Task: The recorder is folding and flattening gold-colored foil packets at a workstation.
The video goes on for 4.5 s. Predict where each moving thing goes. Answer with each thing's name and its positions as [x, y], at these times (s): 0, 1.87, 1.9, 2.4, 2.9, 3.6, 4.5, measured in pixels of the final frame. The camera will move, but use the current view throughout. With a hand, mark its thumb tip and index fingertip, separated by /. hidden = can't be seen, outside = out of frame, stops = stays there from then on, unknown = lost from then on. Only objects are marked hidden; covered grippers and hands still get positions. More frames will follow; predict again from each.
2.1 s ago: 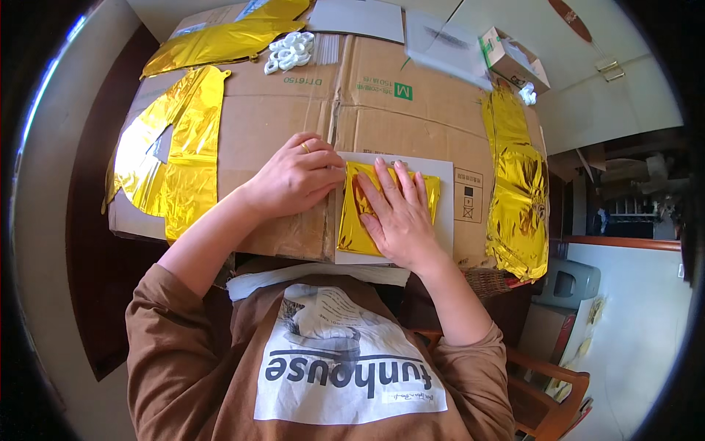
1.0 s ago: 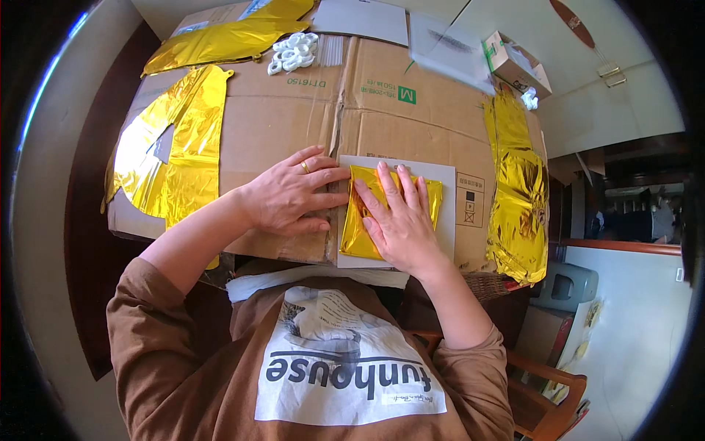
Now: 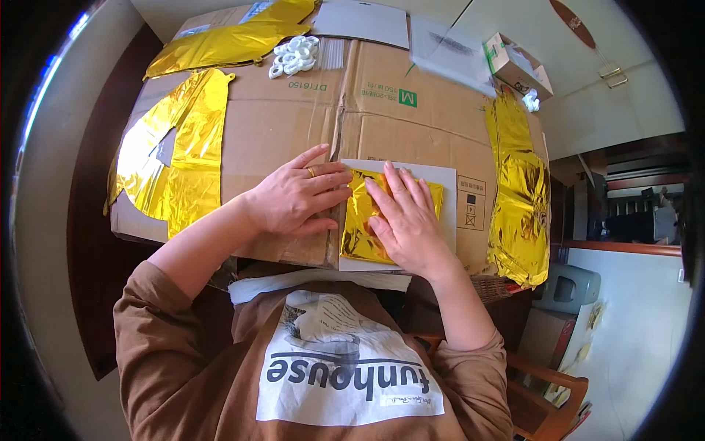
right hand: [372, 221]/[370, 181] [430, 182]/[434, 178] [431, 183]/[435, 179] [428, 181]/[435, 184] [428, 173]/[438, 183] [440, 174]/[434, 180] [432, 174]/[435, 181]

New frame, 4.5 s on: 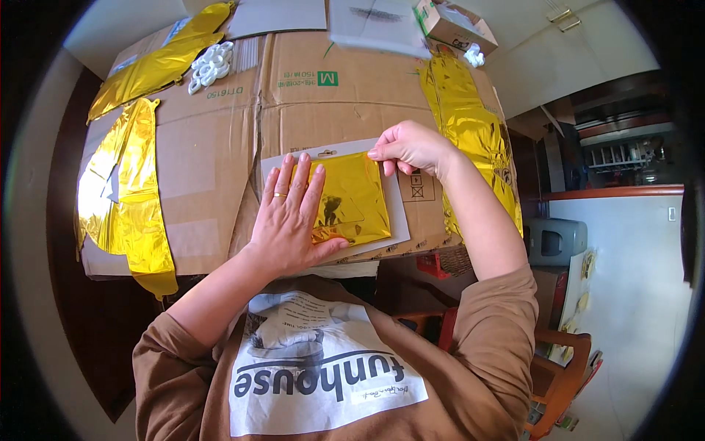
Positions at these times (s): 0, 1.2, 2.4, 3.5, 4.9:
right hand: [368, 152]/[374, 158] [376, 163]/[380, 160] [416, 174]/[417, 138] [346, 206]/[357, 153] [387, 182]/[386, 149]

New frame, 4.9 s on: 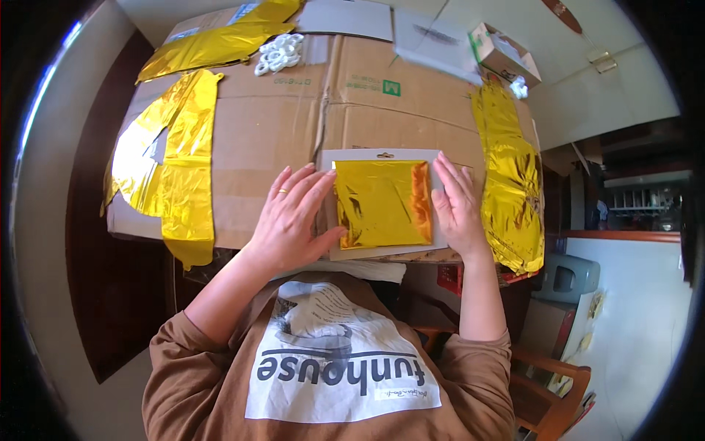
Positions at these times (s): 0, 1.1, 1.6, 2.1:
folded gold foil packet: [383, 203] [383, 205] [381, 221] [387, 219]
left hand: [334, 230]/[332, 171] [346, 234]/[347, 167] [344, 246]/[354, 180] [354, 265]/[362, 188]
right hand: [434, 192]/[436, 162] [417, 255]/[419, 253] [406, 265]/[401, 269] [421, 253]/[410, 262]

